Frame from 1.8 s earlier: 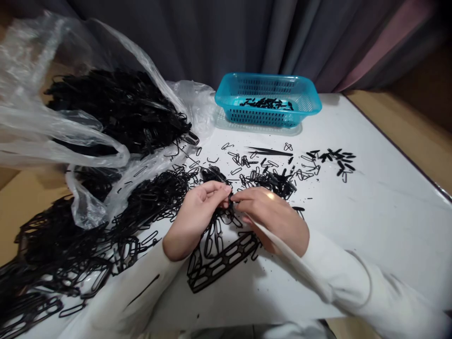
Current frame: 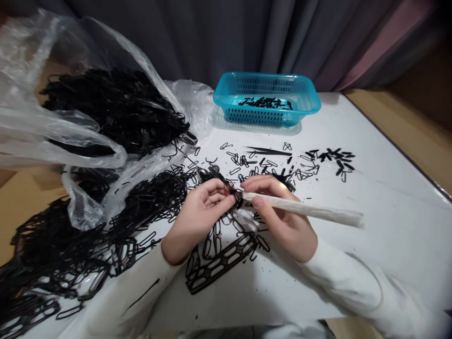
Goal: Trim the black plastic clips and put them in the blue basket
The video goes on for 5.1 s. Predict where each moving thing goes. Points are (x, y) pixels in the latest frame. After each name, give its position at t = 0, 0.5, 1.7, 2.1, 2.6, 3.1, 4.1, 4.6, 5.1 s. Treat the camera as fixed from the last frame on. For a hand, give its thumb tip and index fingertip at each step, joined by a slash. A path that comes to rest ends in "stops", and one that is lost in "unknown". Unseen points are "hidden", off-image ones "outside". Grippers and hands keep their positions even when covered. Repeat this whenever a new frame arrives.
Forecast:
white-handled craft knife: (300, 208) (300, 210) (286, 254) (301, 229) (290, 243) (270, 257) (318, 210) (302, 208) (307, 185)
tangled web of black plastic clips: (222, 216) (223, 216) (225, 208) (225, 214) (223, 208) (223, 208) (231, 212) stops
left hand: (242, 199)/(233, 195) (241, 198)/(232, 194) (238, 204)/(229, 202) (239, 195)/(232, 194) (237, 201)/(233, 201) (239, 204)/(234, 203) (239, 192)/(235, 190) (236, 188)/(233, 188) (232, 191)/(228, 190)
right hand: (255, 198)/(248, 194) (254, 199)/(245, 191) (246, 207)/(244, 212) (249, 202)/(249, 205) (247, 204)/(246, 209) (241, 209)/(239, 218) (262, 189)/(263, 190) (257, 193)/(255, 191) (265, 181)/(265, 186)

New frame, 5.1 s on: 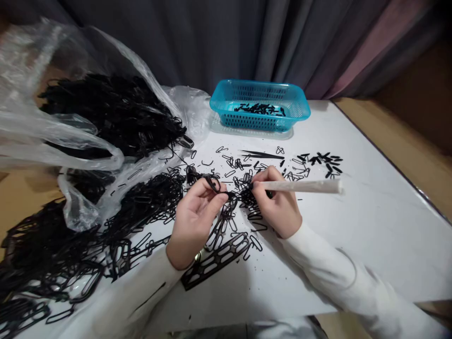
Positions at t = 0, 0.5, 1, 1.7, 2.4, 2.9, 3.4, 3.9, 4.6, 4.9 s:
white-handled craft knife: (295, 186) (283, 228) (289, 216) (287, 203) (297, 188) (297, 215) (302, 207) (288, 237) (303, 205) (276, 223)
left hand: (226, 192)/(222, 191) (233, 197)/(230, 200) (236, 201)/(231, 206) (239, 207)/(232, 209) (225, 190)/(231, 196) (233, 198)/(228, 199) (232, 201)/(228, 203) (238, 210)/(234, 213) (235, 202)/(231, 203) (236, 203)/(231, 199)
right hand: (257, 183)/(257, 187) (241, 197)/(238, 195) (237, 203)/(238, 205) (236, 204)/(239, 208) (256, 181)/(245, 188) (248, 192)/(245, 186) (243, 202)/(239, 204) (241, 204)/(235, 207) (247, 199)/(244, 204) (248, 198)/(237, 198)

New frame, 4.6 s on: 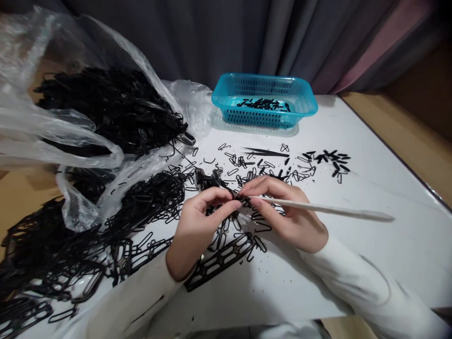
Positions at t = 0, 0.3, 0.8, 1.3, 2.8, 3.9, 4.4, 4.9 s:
white-handled craft knife: (314, 207) (284, 226) (266, 245) (273, 257) (310, 203) (315, 204) (307, 212) (311, 232)
left hand: (240, 202)/(235, 203) (240, 202)/(235, 199) (238, 201)/(242, 206) (238, 196)/(235, 203) (237, 204)/(238, 202) (235, 203)/(234, 208) (235, 205)/(237, 211) (231, 210)/(232, 213)
right hand: (253, 200)/(250, 205) (253, 198)/(242, 199) (240, 210)/(243, 205) (244, 211)/(248, 216) (246, 198)/(251, 198) (247, 199)/(249, 198) (244, 206)/(244, 203) (245, 213)/(245, 208)

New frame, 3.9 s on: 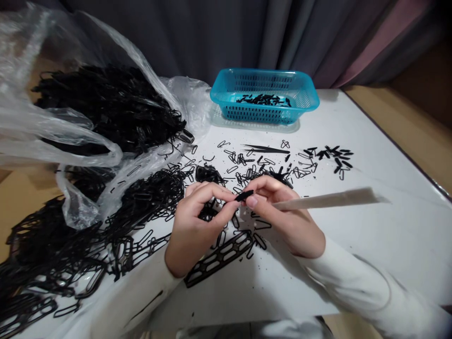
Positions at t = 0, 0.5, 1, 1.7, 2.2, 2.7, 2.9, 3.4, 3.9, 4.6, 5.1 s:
white-handled craft knife: (314, 202) (307, 210) (311, 229) (299, 253) (318, 219) (320, 222) (316, 225) (316, 228) (312, 233) (308, 234) (302, 250)
small black plastic clip: (244, 196) (246, 200) (245, 203) (245, 200) (235, 193) (232, 190) (232, 192) (237, 196) (238, 198) stops
left hand: (233, 201)/(232, 205) (234, 203)/(235, 209) (229, 208)/(230, 211) (236, 203)/(238, 204) (235, 199)/(239, 191) (234, 195)/(236, 193) (234, 197)/(236, 194) (236, 200)/(236, 200) (235, 201)/(235, 205) stops
right hand: (244, 197)/(247, 195) (242, 204)/(242, 200) (244, 210)/(243, 206) (243, 205)/(241, 198) (256, 187)/(242, 196) (249, 196)/(252, 194) (245, 202)/(250, 204) (248, 202)/(255, 210) (246, 204)/(253, 211) (246, 204)/(255, 216) (244, 205)/(253, 217)

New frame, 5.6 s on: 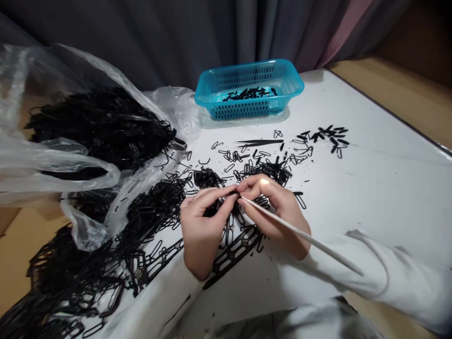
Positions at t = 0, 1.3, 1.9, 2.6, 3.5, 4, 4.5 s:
white-handled craft knife: (300, 233) (313, 197) (314, 185) (345, 161) (365, 172) (358, 171) (374, 170)
tangled web of black plastic clips: (219, 204) (221, 200) (223, 200) (212, 193) (213, 218) (215, 204) (213, 204)
small black plastic clip: (235, 193) (225, 191) (226, 188) hidden hidden hidden hidden
left hand: (233, 195)/(238, 190) (227, 194)/(226, 198) (229, 191)/(230, 187) (261, 176)/(261, 173) (213, 211)/(214, 211) (238, 210)/(245, 202) (230, 202)/(237, 200)
right hand: (242, 201)/(249, 206) (262, 175)/(270, 185) (249, 187)/(257, 192) (302, 142)/(303, 140) (310, 146)/(295, 153) (304, 151)/(292, 160) (311, 149)/(302, 159)

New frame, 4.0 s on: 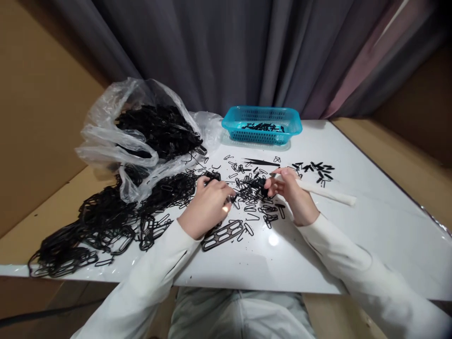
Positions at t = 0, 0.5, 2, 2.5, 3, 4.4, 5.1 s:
white-handled craft knife: (314, 188) (322, 188) (313, 185) (314, 186) (327, 187) (272, 164) (204, 177)
tangled web of black plastic clips: (215, 193) (214, 193) (220, 169) (220, 169) (220, 169) (200, 199) (196, 205)
left hand: (230, 202)/(237, 199) (226, 196)/(232, 196) (256, 184)/(254, 176) (252, 179)/(254, 177) (254, 179)/(253, 179) (193, 211)/(199, 200) (207, 227)/(223, 212)
right hand: (281, 168)/(276, 174) (285, 167)/(280, 174) (279, 174)/(272, 178) (280, 173)/(272, 177) (283, 180)/(274, 181) (267, 176)/(262, 180) (198, 191)/(210, 188)

